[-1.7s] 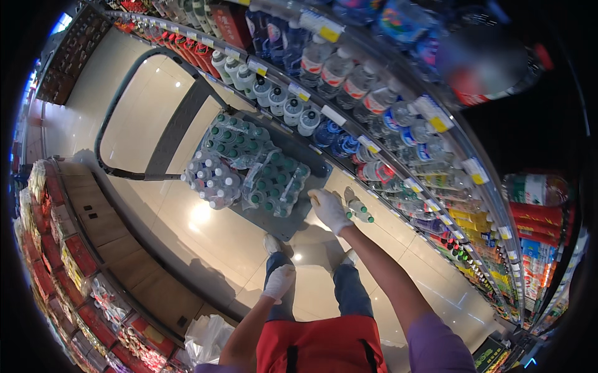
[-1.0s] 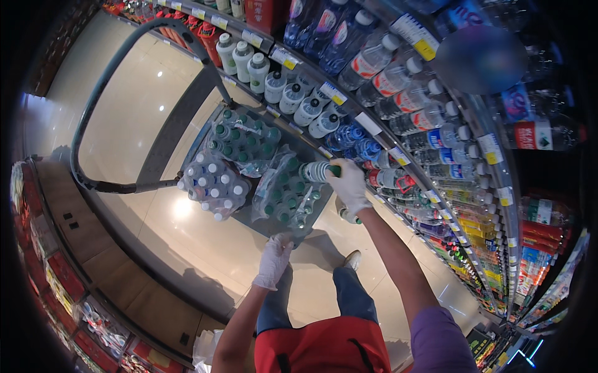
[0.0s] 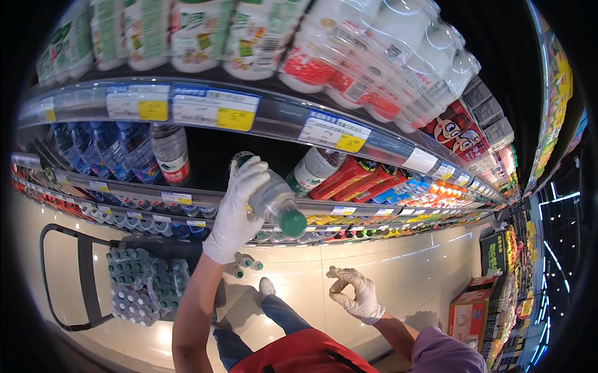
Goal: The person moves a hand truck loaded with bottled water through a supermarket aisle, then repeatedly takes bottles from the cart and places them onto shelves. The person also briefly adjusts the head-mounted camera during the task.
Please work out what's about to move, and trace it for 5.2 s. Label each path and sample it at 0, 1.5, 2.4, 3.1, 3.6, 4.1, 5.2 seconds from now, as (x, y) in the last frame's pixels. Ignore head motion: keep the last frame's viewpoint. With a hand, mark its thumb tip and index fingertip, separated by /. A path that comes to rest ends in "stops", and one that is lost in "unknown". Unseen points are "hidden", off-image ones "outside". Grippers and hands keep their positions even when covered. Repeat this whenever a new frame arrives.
green-capped water bottle: (269, 195) (322, 89) hidden hidden hidden hidden hidden
green-capped water bottle: hidden hidden hidden hidden hidden (149, 272) (261, 167)
green-capped water bottle: hidden hidden hidden hidden hidden (154, 284) (291, 209)
left hand: (271, 203)/(267, 175) (316, 95)/(308, 83) (170, 286)/(160, 279) (173, 280)/(165, 275) (171, 279)/(164, 275) (169, 280)/(163, 275) (251, 186)/(243, 150)
right hand: (327, 297)/(332, 273) (337, 300)/(331, 284) (172, 276)/(165, 257) (164, 270)/(160, 261) (169, 271)/(165, 262) (168, 278)/(163, 268) (326, 222)/(328, 224)

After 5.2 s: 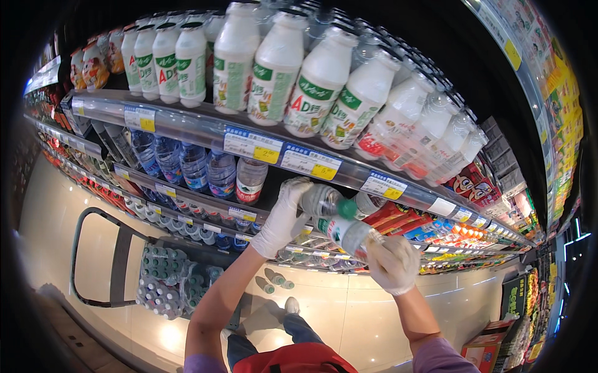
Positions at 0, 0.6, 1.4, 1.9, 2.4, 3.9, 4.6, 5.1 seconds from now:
green-capped water bottle: (322, 200) (310, 184) (292, 161) (292, 161) (295, 159) (316, 151) hidden hidden
green-capped water bottle: (349, 233) (306, 196) (340, 174) (368, 147) hidden (354, 158) stops
left hand: (309, 213)/(308, 185) (303, 171)/(300, 158) (336, 191)/(326, 176) (367, 155)/(354, 145) (306, 175)/(285, 159) (264, 259)/(258, 254) (257, 339)/(258, 338) (240, 331)/(230, 330)
right hand: (368, 246)/(370, 248) (307, 192)/(314, 175) (308, 243)/(311, 221) (345, 303)/(341, 291) (343, 303)/(340, 292) (302, 290)/(297, 285) (203, 284)/(197, 278) (222, 274)/(217, 264)

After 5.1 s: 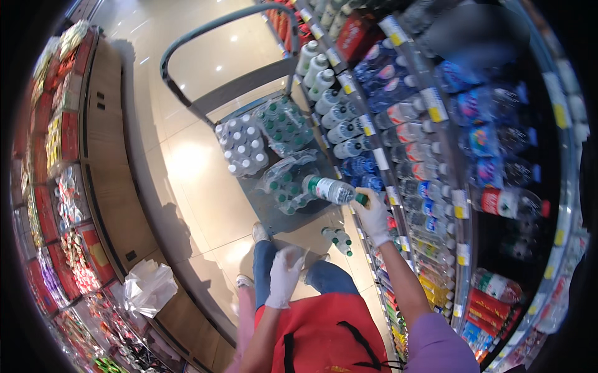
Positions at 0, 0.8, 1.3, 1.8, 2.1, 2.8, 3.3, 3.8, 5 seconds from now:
green-capped water bottle: (334, 191) (497, 259) (506, 242) (513, 230) (514, 230) hidden hidden hidden hidden
green-capped water bottle: hidden hidden hidden hidden hidden hidden (295, 176) (390, 239) (494, 261)
left hand: (303, 261)/(293, 250) (486, 259)/(509, 249) (517, 236)/(523, 223) (502, 234)/(512, 219) (505, 235)/(514, 222) (305, 243)/(305, 234) (260, 230)/(260, 224) (377, 256)/(396, 223) (492, 261)/(502, 249)
right hand: (354, 204)/(359, 192) (428, 340)/(445, 329) (422, 348)/(431, 337) (425, 346)/(431, 336) (425, 346)/(427, 338) (314, 204)/(314, 196) (300, 180)/(302, 174) (404, 267)/(406, 250) (406, 348)/(423, 340)

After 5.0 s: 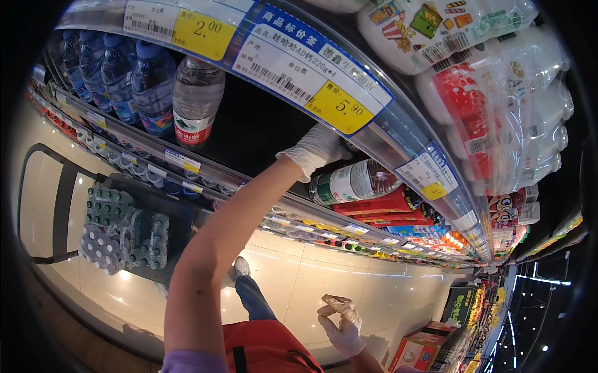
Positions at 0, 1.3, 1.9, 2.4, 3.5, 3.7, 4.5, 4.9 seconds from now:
green-capped water bottle: hidden (151, 244) (142, 244) (263, 246) hidden hidden hidden hidden
left hand: (347, 149)/(349, 126) (147, 292)/(145, 288) (144, 268)/(128, 246) (254, 257)/(270, 240) (333, 128)/(334, 114) (331, 134)/(334, 120) (151, 311)/(149, 306) (136, 292)/(130, 285)
right hand: (319, 317)/(324, 302) (156, 252)/(154, 245) (152, 252)/(151, 237) (294, 331)/(308, 299) (322, 315)/(331, 300) (321, 309)/(317, 297) (141, 257)/(141, 254) (143, 249)/(143, 237)

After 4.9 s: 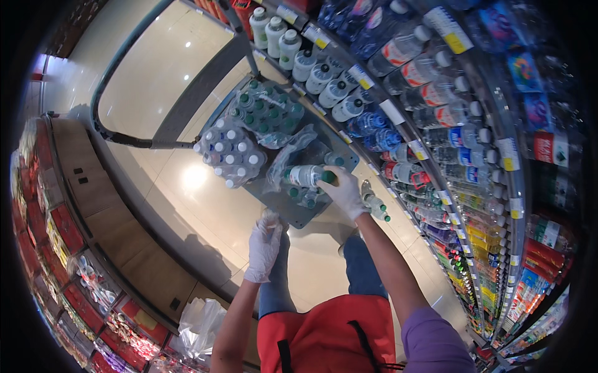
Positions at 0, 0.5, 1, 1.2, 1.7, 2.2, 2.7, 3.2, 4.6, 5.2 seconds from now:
green-capped water bottle: (307, 176) (482, 255) (546, 197) hidden hidden hidden hidden hidden hidden hidden
green-capped water bottle: hidden hidden hidden hidden hidden hidden hidden (306, 176) (557, 243) hidden
left hand: (282, 230)/(276, 217) (464, 268)/(498, 233) (538, 205)/(550, 183) (547, 175)/(550, 156) (567, 143)/(564, 125) (566, 141)/(565, 127) (466, 254)/(474, 242) (293, 208)/(288, 201) (546, 240)/(568, 238) (541, 143)/(546, 129)
right hand: (319, 183)/(325, 170) (475, 288)/(496, 253) (468, 322)/(481, 309) (463, 322)/(474, 310) (469, 321)/(469, 307) (480, 319)/(479, 305) (410, 254)/(407, 243) (304, 180)/(304, 175) (526, 324)/(541, 307) (501, 318)/(511, 304)

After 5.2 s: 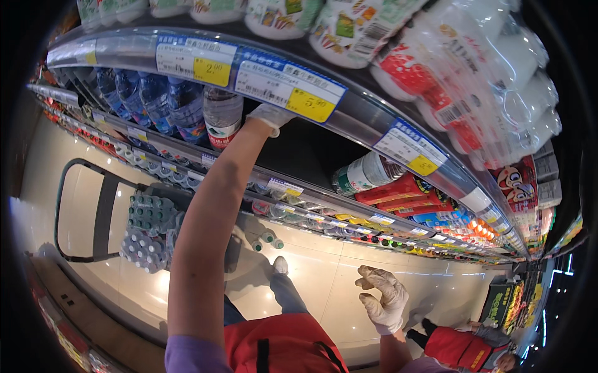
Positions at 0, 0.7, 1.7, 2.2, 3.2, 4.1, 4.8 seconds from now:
left hand: (309, 98)/(308, 80) (329, 84)/(326, 71) (238, 283)/(231, 280) (244, 293)/(240, 289) (208, 260)/(200, 255) (210, 264)/(203, 262) (209, 263)/(206, 260)
right hand: (353, 299)/(363, 277) (353, 292)/(352, 281) (233, 259)/(229, 257) (233, 253)/(230, 249) (208, 241)/(206, 241) (210, 250)/(208, 249) (206, 251)/(202, 248)

